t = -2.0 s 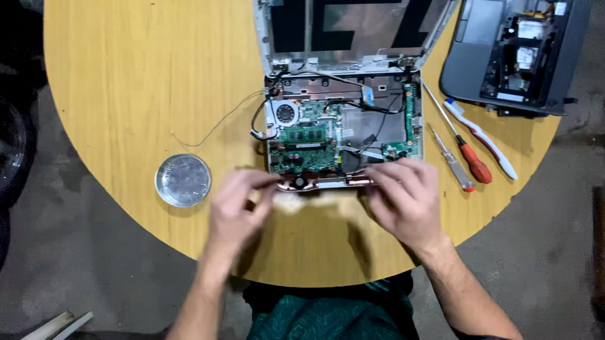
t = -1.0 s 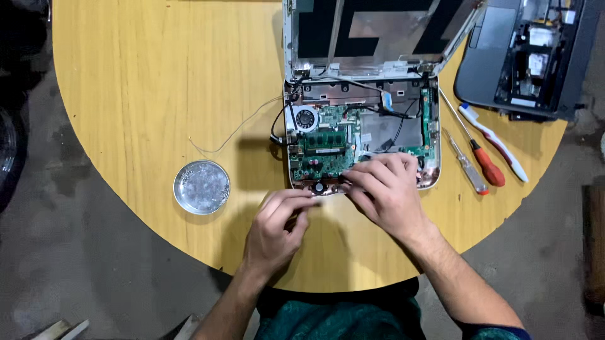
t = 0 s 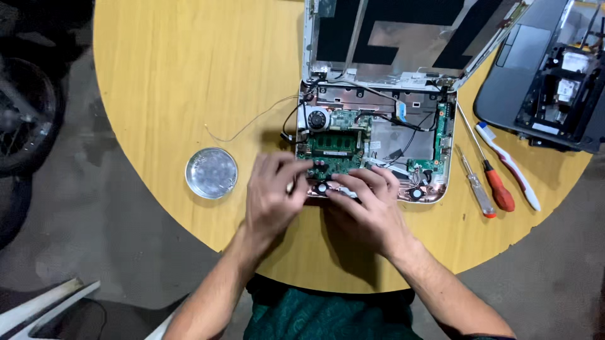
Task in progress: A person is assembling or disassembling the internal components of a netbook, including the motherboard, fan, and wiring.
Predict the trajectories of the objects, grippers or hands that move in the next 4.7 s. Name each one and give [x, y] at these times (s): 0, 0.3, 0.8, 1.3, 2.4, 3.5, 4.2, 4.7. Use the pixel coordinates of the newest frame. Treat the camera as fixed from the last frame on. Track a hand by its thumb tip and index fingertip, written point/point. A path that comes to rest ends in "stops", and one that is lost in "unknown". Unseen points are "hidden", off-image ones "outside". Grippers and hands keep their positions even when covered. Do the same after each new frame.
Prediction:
black power cable with white plug: [395, 121] [395, 121] [384, 121] [397, 116] [416, 125] [370, 116] [368, 115] [371, 122]
left hand: [300, 173]/[312, 166] [310, 131]/[312, 120] [290, 113]/[298, 106] [328, 118]/[336, 112] [390, 85]/[394, 83] [320, 116]/[329, 106] [320, 115]/[330, 106] [281, 109]/[277, 83]
right hand: [332, 201]/[328, 194] [368, 187]/[369, 180] [393, 132]/[384, 119] [402, 107]/[402, 102] [421, 124]/[426, 116] [366, 126]/[363, 123] [368, 126]/[364, 121] [369, 125]/[369, 123]

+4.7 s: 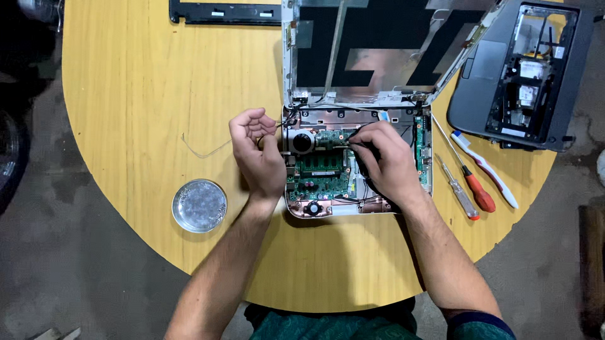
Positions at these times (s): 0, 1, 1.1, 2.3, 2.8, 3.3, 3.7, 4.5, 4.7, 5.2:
left hand: [267, 137]/[262, 112] [270, 138]/[269, 115] [270, 137]/[269, 115] [319, 158]/[329, 147] [319, 158]/[329, 149] [319, 157]/[329, 148] [319, 156]/[329, 148] [320, 153]/[342, 145] [319, 154]/[340, 146] [317, 157]/[344, 144]
right hand: [355, 144]/[355, 142] [352, 143]/[351, 143] [352, 143]/[350, 142] [355, 141]/[351, 137] [352, 143]/[350, 140] [351, 142]/[351, 141] [351, 142]/[351, 140] [354, 159]/[353, 149] stops

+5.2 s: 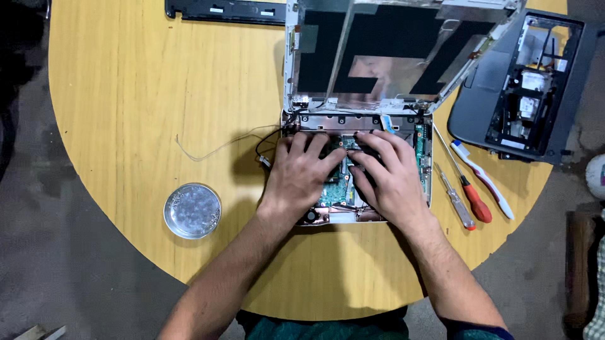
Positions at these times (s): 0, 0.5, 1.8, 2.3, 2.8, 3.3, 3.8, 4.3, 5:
thin grey antenna wire: [224, 145] [224, 145] [224, 145] [224, 145] [214, 100] [219, 118] stops
black power cable with white plug: [365, 149] [363, 156] hidden [387, 160] stops
black display cable with wide connector: [259, 145] [260, 140] [296, 142] [297, 140] [296, 142] [306, 146] [317, 146] [312, 137] [315, 144]
left hand: [315, 164]/[343, 152] [266, 145]/[273, 132] [284, 156]/[292, 141] [280, 143]/[289, 128] [265, 131]/[283, 108] [304, 156]/[307, 137] [296, 148]/[305, 137] [288, 142]/[295, 133] [309, 163]/[308, 156]
right hand: [352, 166]/[349, 154] [359, 163]/[360, 160] [322, 144]/[325, 140] [306, 167]/[307, 152] [301, 182]/[298, 170] [329, 170]/[317, 165] [330, 169]/[329, 169] [323, 161]/[321, 160] [327, 157]/[330, 155]

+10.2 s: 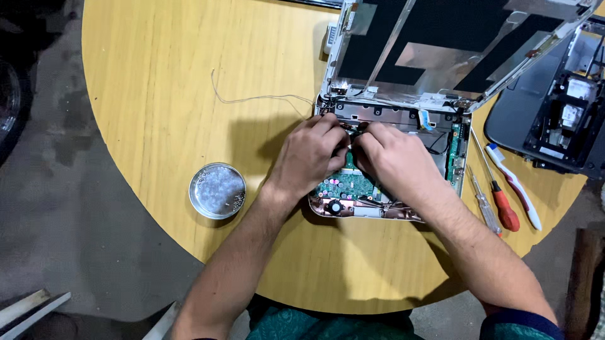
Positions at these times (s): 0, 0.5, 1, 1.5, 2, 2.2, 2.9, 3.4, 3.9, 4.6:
left hand: [343, 146]/[341, 142] [330, 129]/[335, 124] [312, 126]/[318, 101] [337, 138]/[333, 141] [333, 139]/[325, 154] [330, 128]/[332, 121] [322, 89]/[327, 88] [322, 105]/[317, 97] [315, 99]/[317, 98] [308, 94]/[298, 82]
right hand: [361, 151]/[365, 147] [380, 144]/[379, 136] [362, 145]/[367, 138] [358, 140]/[360, 135] [354, 141]/[347, 134] [369, 143]/[352, 143] [408, 167]/[411, 147] [419, 182]/[421, 168] [452, 177]/[449, 167] [395, 178]/[399, 171]

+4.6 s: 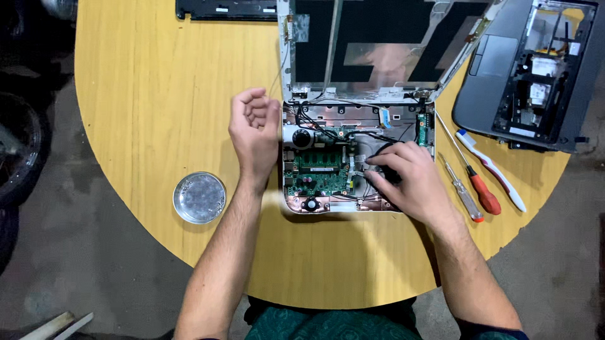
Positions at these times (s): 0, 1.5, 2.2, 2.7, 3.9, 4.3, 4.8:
thin black cable with small white plug: hidden hidden hidden [322, 104] [311, 142] [312, 131] [299, 133]
left hand: [273, 102]/[263, 93] [284, 106]/[287, 92] [284, 109]/[285, 103] [300, 120]/[295, 115] [326, 139]/[331, 132] [319, 134]/[323, 127] [312, 126]/[310, 117]
right hand: [368, 173]/[370, 166] [364, 175]/[371, 177] [343, 153]/[343, 141] [363, 115]/[364, 106] [334, 143]/[338, 129] [336, 146]/[333, 131] [331, 142]/[326, 134]

